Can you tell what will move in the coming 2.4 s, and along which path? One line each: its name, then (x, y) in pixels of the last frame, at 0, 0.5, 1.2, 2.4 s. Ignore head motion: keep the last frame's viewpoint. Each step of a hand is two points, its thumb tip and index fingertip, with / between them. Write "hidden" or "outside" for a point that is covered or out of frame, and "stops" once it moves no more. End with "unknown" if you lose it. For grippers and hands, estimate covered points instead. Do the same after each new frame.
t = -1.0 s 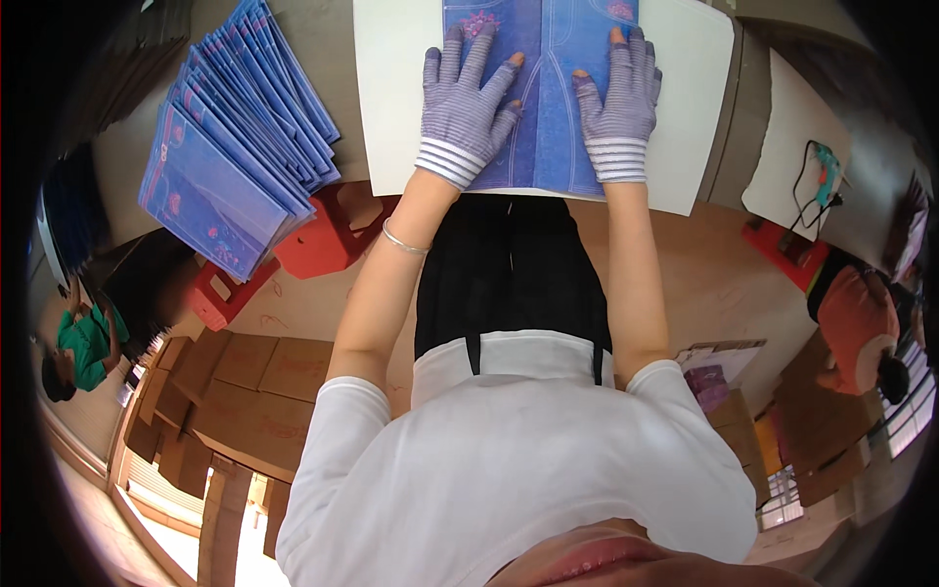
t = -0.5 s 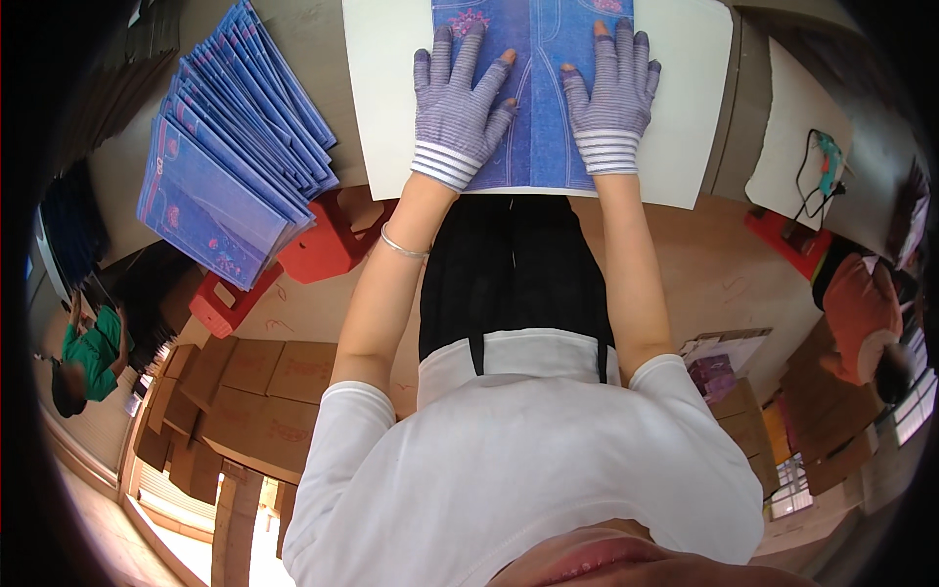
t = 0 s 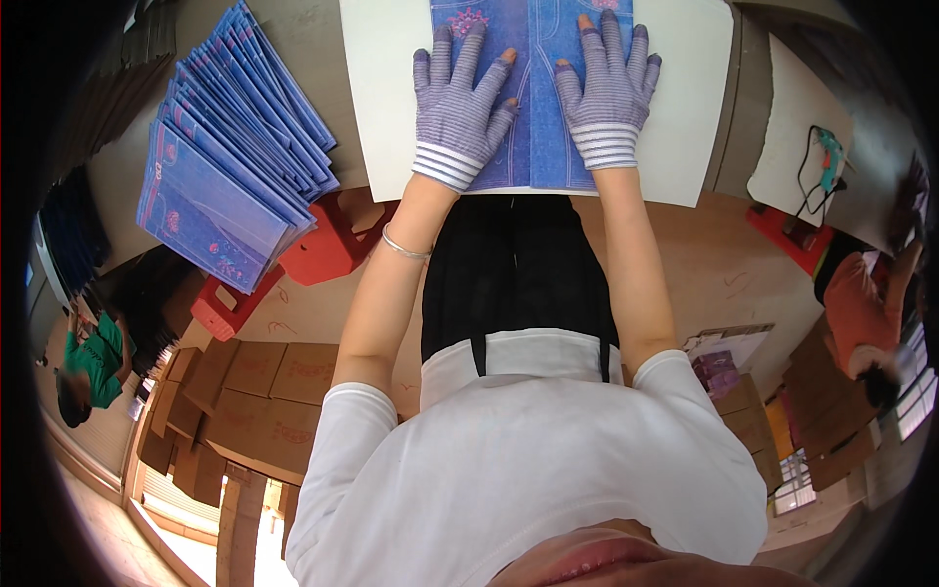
blue jeans-print folded paper sheet: (531, 81) (527, 82) (529, 78) (206, 224)
left hand: (513, 101)/(511, 52) (516, 90)/(511, 35) (508, 267)/(519, 229) (489, 165)/(471, 120)
right hand: (569, 74)/(594, 27) (546, 64)/(576, 15) (536, 242)/(536, 196) (688, 116)/(727, 107)

